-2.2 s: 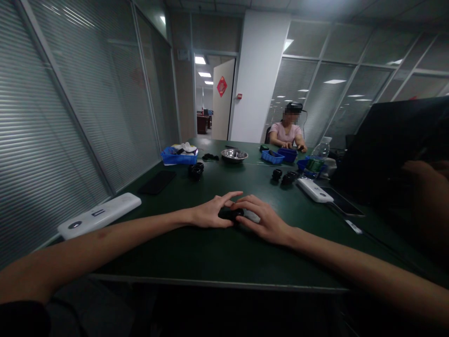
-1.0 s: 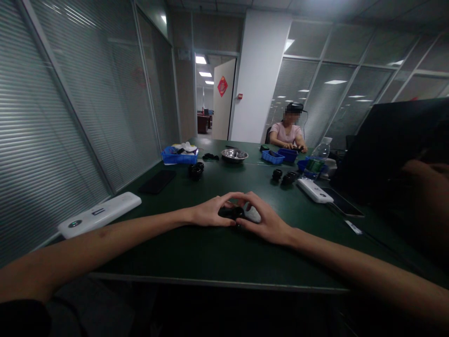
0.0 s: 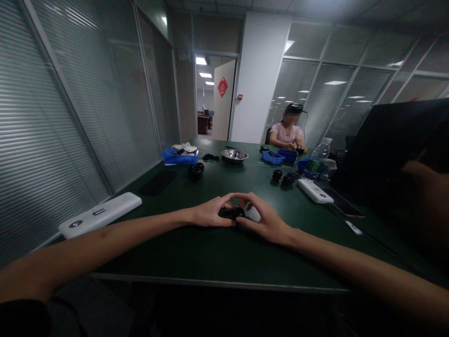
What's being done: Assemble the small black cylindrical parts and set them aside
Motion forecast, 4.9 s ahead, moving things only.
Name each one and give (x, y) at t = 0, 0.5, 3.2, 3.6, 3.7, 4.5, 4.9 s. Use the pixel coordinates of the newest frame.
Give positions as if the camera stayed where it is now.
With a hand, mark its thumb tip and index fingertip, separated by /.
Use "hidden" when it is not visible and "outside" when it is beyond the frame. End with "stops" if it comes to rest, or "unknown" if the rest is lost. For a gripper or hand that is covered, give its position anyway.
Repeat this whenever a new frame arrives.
small black cylindrical part: (226, 213) (226, 213) (238, 215) (239, 215) (239, 211) (228, 214) (228, 215)
small black cylindrical part: (239, 213) (238, 214) (249, 217) (249, 217) (251, 215) (238, 213) (239, 213)
right hand: (241, 219)/(235, 199) (242, 220)/(234, 200) (239, 226)/(233, 209) stops

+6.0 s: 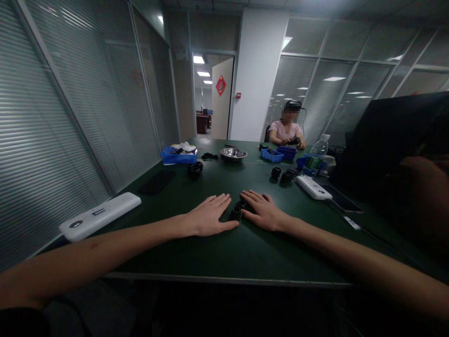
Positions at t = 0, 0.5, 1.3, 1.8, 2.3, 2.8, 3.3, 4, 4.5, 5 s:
small black cylindrical part: (235, 214) (234, 214) (235, 214) (234, 213) (234, 213) (234, 213) (233, 213) (217, 196) (205, 184) (194, 172)
small black cylindrical part: (242, 205) (242, 205) (242, 205) (242, 204) (242, 204) (242, 204) (240, 198) (224, 192) (210, 180) (206, 174)
left hand: (239, 224)/(233, 198) (240, 224)/(233, 199) (239, 224)/(233, 199) (239, 222)/(234, 199) (239, 222)/(233, 199) (239, 222)/(234, 199) (240, 222)/(235, 200) (226, 201)/(220, 196) (225, 198)/(225, 193) (220, 193)/(221, 185)

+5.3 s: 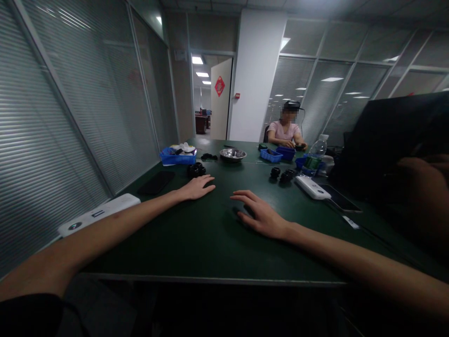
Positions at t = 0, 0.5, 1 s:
left hand: (216, 186)/(215, 179) (215, 187)/(215, 183) (237, 217)/(245, 213)
right hand: (241, 215)/(231, 200) (248, 201)/(240, 192) (275, 170)/(277, 169)

